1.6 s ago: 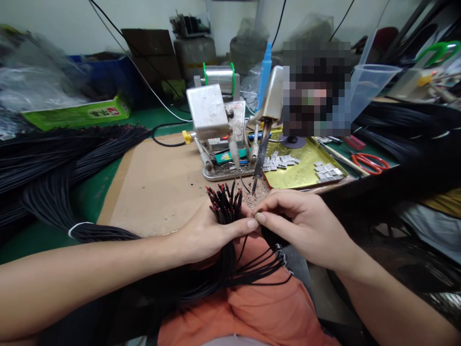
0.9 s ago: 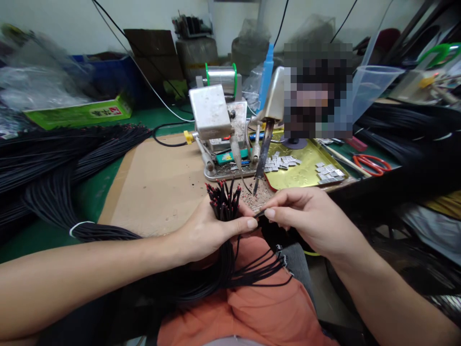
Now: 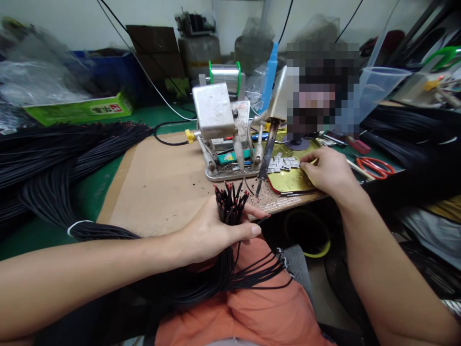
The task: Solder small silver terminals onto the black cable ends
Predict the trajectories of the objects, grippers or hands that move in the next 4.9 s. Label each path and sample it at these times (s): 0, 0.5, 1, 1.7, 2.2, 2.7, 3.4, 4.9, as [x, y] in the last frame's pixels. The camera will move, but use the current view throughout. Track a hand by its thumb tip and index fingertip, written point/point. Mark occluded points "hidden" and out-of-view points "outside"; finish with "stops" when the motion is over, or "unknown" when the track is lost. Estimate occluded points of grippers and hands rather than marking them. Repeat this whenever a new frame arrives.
small silver terminal: [312, 162] [308, 165] [258, 199] stops
left hand: [264, 231]/[266, 220] [255, 215]/[255, 209] [254, 207]/[252, 203] [255, 204]/[251, 200] [256, 205]/[250, 200] [257, 207]/[252, 201] stops
right hand: [304, 163]/[301, 164] [307, 166]/[306, 164] [261, 201]/[263, 192] [262, 196]/[265, 190] [261, 196]/[266, 190] [262, 197]/[266, 191] [260, 202]/[266, 197] [263, 202]/[267, 196]

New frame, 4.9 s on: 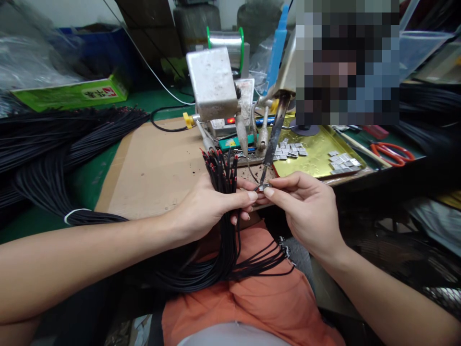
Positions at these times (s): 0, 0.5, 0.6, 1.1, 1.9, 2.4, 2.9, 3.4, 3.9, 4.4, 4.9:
bundle of black cables: [228, 251] [229, 251] [230, 253] [230, 259] [234, 265] [229, 262] [230, 261] [228, 259] [225, 256] [227, 252] [227, 251]
small silver terminal: [263, 187] [263, 191] [265, 191] [268, 204] hidden hidden hidden hidden hidden hidden hidden
small silver terminal: hidden hidden hidden hidden hidden hidden hidden [294, 154] [295, 164] [264, 186] [262, 185]
left hand: [262, 197]/[256, 191] [263, 199]/[259, 194] [264, 201]/[259, 195] [276, 215]/[264, 213] [281, 221]/[270, 226] [273, 213]/[263, 213] [274, 215]/[263, 215] [270, 217]/[271, 206] [265, 206]/[262, 201] [259, 196]/[258, 191] [258, 193]/[254, 189]
right hand: [267, 190]/[272, 184] [265, 195]/[271, 189] [265, 194]/[272, 190] [266, 205]/[266, 202] [269, 205]/[267, 213] [273, 203]/[263, 205] [268, 205]/[267, 213] [294, 155]/[293, 147] [296, 165]/[288, 157] [267, 187]/[271, 178] [267, 184]/[269, 178]

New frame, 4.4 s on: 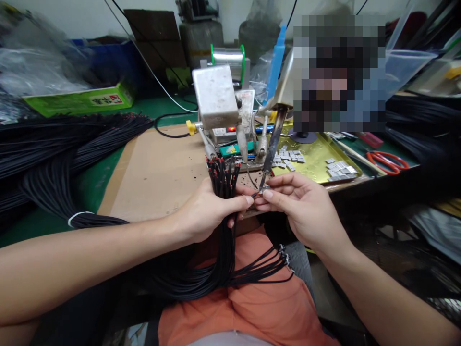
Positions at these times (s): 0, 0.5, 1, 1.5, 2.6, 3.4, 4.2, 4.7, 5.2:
bundle of black cables: [226, 257] [226, 255] [226, 256] [226, 257] [227, 256] [227, 258] [231, 268] stops
left hand: [258, 201]/[257, 196] [258, 198]/[253, 194] [257, 199]/[253, 194] [260, 203]/[256, 198] [259, 201]/[255, 196] [261, 205]/[257, 199] [281, 229]/[270, 229] [272, 212]/[269, 226] [274, 222]/[261, 222]
right hand: [266, 193]/[270, 184] [266, 190]/[268, 184] [266, 190]/[269, 183] [266, 194]/[269, 189] [267, 196]/[271, 191] [264, 200]/[270, 194] [285, 213]/[279, 201] [278, 211]/[280, 219] [265, 210]/[261, 212]

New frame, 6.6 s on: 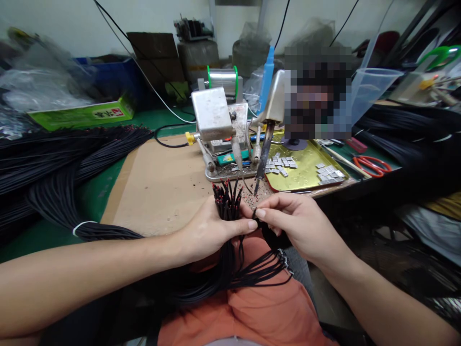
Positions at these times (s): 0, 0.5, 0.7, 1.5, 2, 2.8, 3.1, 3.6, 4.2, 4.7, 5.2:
bundle of black cables: [227, 266] [225, 266] [226, 265] [227, 266] [224, 262] stops
small silver terminal: hidden hidden hidden [279, 178] [279, 182] [256, 196] [256, 196] [256, 196] [255, 199] stops
left hand: [264, 224]/[254, 220] [262, 225]/[262, 215] [261, 226]/[261, 216] [261, 225]/[262, 216] [256, 213]/[255, 205] [249, 205]/[248, 198] [250, 205]/[249, 198] [249, 206]/[250, 199] [250, 210]/[251, 201] stops
right hand: [258, 214]/[258, 215] [287, 173]/[286, 174] [287, 177]/[286, 177] [282, 174]/[282, 174] [279, 182]/[281, 183] [259, 195]/[263, 189] [259, 196]/[264, 190] [259, 196]/[263, 191] [259, 201]/[263, 196] stops

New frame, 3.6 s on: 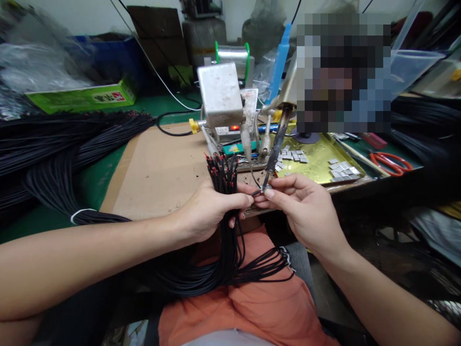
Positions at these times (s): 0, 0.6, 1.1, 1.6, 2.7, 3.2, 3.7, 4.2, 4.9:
bundle of black cables: [228, 255] [229, 255] [229, 256] [229, 256] [236, 266] [231, 264] [229, 265] [229, 264] [228, 260]
left hand: [257, 201]/[257, 193] [258, 205]/[259, 196] [258, 205]/[258, 195] [259, 206]/[261, 197] [282, 239]/[274, 227] [273, 221]/[263, 220] [273, 221]/[262, 222] [276, 224]/[262, 220] [268, 213]/[266, 207]
right hand: [268, 190]/[272, 185] [268, 196]/[272, 190] [269, 196]/[273, 190] [267, 197]/[272, 192] [261, 215]/[257, 211] [275, 209]/[272, 210] [277, 213]/[272, 214] [274, 207]/[273, 208] [289, 177]/[293, 176]

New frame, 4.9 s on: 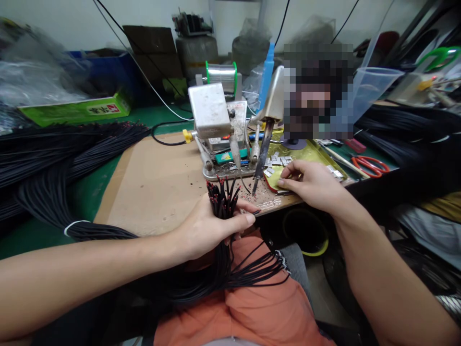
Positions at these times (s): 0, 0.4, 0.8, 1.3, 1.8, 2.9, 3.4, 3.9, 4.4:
small silver terminal: [278, 183] [284, 179] [255, 197] [254, 195] [254, 194] [254, 196] [253, 199] stops
left hand: [257, 218]/[257, 212] [251, 208]/[249, 202] [251, 206]/[250, 202] [250, 204]/[248, 201] [250, 203]/[248, 201] [251, 205]/[249, 203] stops
right hand: [279, 182]/[282, 181] [282, 182]/[279, 175] [257, 196]/[263, 190] [258, 194]/[261, 190] [259, 194]/[262, 190] [258, 196]/[260, 191] [257, 200]/[262, 195] stops

